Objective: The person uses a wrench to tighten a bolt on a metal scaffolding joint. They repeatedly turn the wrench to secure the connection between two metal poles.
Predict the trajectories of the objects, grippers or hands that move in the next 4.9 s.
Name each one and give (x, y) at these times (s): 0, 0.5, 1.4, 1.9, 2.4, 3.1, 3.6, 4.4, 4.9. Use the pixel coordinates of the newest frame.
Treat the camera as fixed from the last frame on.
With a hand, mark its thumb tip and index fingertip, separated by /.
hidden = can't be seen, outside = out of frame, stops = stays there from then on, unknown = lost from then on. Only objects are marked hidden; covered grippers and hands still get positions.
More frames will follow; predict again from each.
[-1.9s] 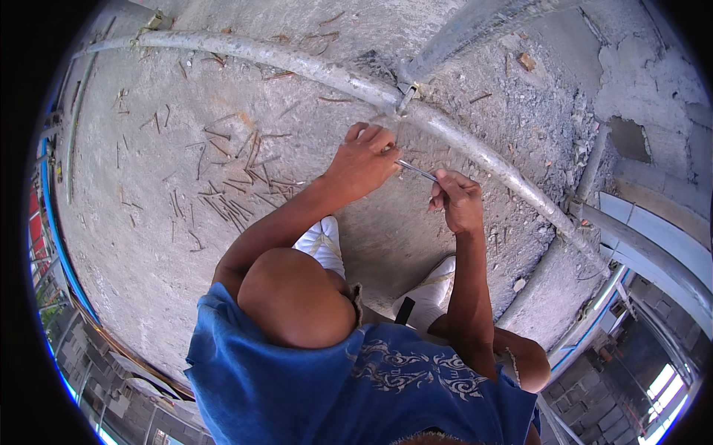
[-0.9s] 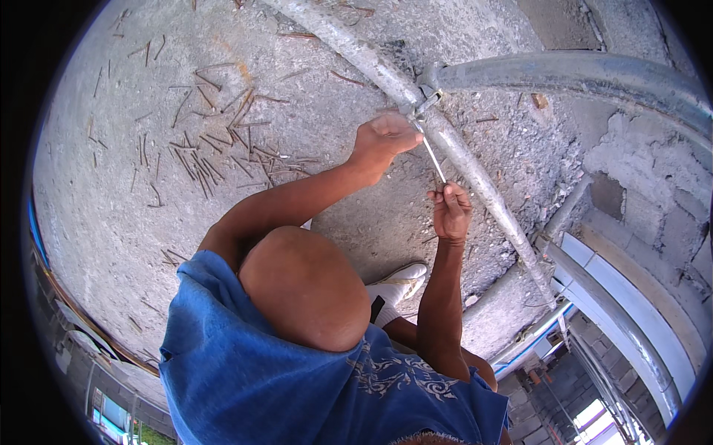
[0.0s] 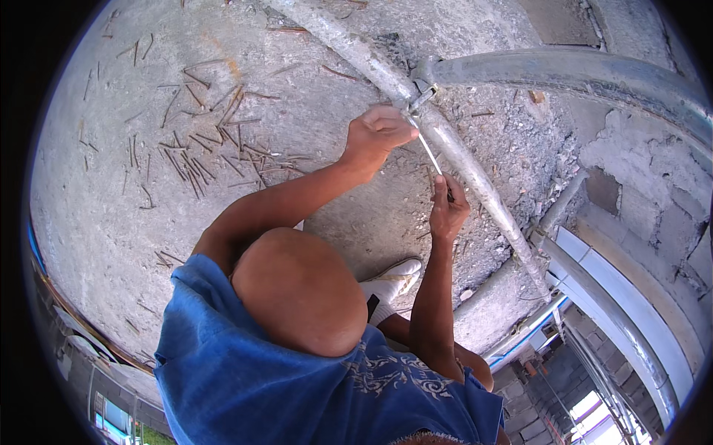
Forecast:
silver combination wrench: (431, 157) (456, 164) (456, 162) (456, 159) (355, 90) (375, 145) (415, 264) (500, 292) (472, 197)
left hand: (413, 132)/(405, 118) (415, 124)/(406, 115) (409, 123)/(411, 117) (408, 120)/(413, 119) (310, 84)/(314, 83) (371, 103)/(368, 98) (404, 128)/(395, 115) (397, 116)/(391, 125) (386, 134)/(395, 140)
right hand: (437, 177)/(440, 174) (472, 192)/(476, 186) (468, 184)/(474, 180) (464, 173)/(465, 162) (326, 80)/(327, 75) (350, 187)/(351, 181) (412, 269)/(416, 265) (494, 293)/(495, 290) (503, 222)/(493, 208)

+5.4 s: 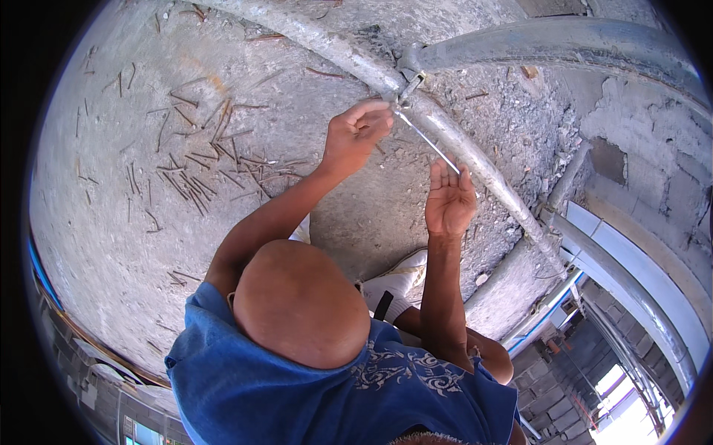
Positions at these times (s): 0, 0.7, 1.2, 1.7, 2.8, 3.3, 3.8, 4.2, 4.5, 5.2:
silver combination wrench: (437, 150) (445, 143) (451, 145) (447, 145) (451, 134) (415, 84) (336, 106) (354, 169) (366, 208) (394, 231)
left hand: (388, 120)/(388, 107) (390, 118)/(392, 105) (389, 119)/(391, 106) (389, 119)/(392, 106) (391, 123)/(391, 95) (379, 120)/(374, 93) (268, 108)/(263, 99) (281, 84)/(277, 75) (332, 95)/(330, 88) (396, 111)/(391, 113)
right hand: (471, 174)/(460, 164) (492, 174)/(480, 161) (487, 169)/(479, 156) (481, 169)/(474, 155) (482, 148)/(474, 136) (397, 89)/(402, 80) (316, 110)/(312, 104) (330, 140)/(335, 138) (362, 214)/(365, 206) (391, 238)/(401, 239)

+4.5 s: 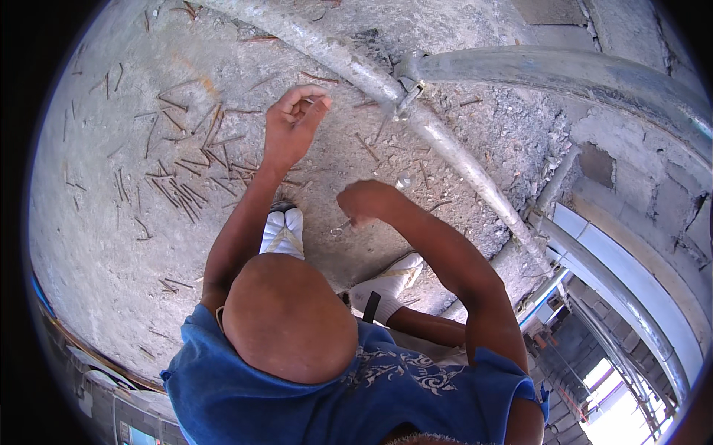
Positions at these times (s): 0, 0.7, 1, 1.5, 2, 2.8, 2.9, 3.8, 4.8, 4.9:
silver combination wrench: (359, 214) (386, 236) (380, 242) (383, 226) (379, 230) (395, 223) (396, 223) (394, 213) (399, 172) (390, 179)
metal scaffolding clamp with bolt: (410, 98) (407, 96) (405, 97) (406, 97) (406, 97) (408, 97) (408, 97) (408, 99) (374, 117) (374, 117)
left hand: (328, 103)/(326, 94) (392, 120)/(386, 121) (393, 118)/(386, 127) (389, 119)/(390, 130) (395, 123)/(383, 115) (386, 113)/(395, 133) (387, 115)/(396, 135) (381, 109)/(384, 129) (291, 92)/(297, 122) (289, 96)/(295, 126)
right hand: (355, 220)/(357, 212) (383, 243)/(392, 244) (371, 247)/(380, 248) (377, 230)/(391, 237) (372, 236)/(386, 241) (394, 208)/(388, 215) (395, 210)/(389, 216) (393, 210)/(384, 205) (403, 179)/(413, 185) (398, 186)/(409, 189)

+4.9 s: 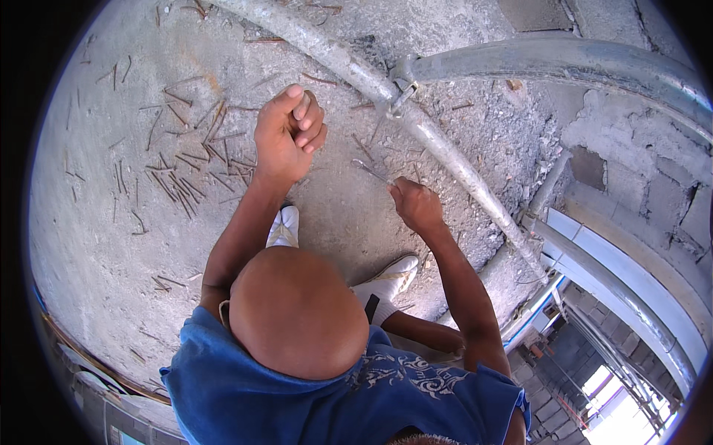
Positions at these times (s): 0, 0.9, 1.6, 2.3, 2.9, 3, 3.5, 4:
silver combination wrench: (384, 180) (390, 186) (373, 191) (394, 183) (435, 220) (433, 215) (444, 185) (552, 297)
long galvanized scaffolding pipe: (414, 117) (414, 117) (409, 113) (400, 110) (417, 96) stops
left hand: (293, 87)/(296, 116) (351, 85)/(374, 57) (355, 67)/(360, 61) (351, 75)/(361, 63) (293, 136)/(278, 85) (378, 255)/(339, 179) (467, 231)/(451, 219) (385, 309)/(375, 303)
right hand: (392, 186)/(403, 189) (395, 194)/(405, 196) (383, 197)/(394, 194) (401, 193)/(412, 193) (442, 227)/(452, 225) (438, 223)/(445, 216) (444, 201)/(456, 201) (536, 295)/(539, 294)

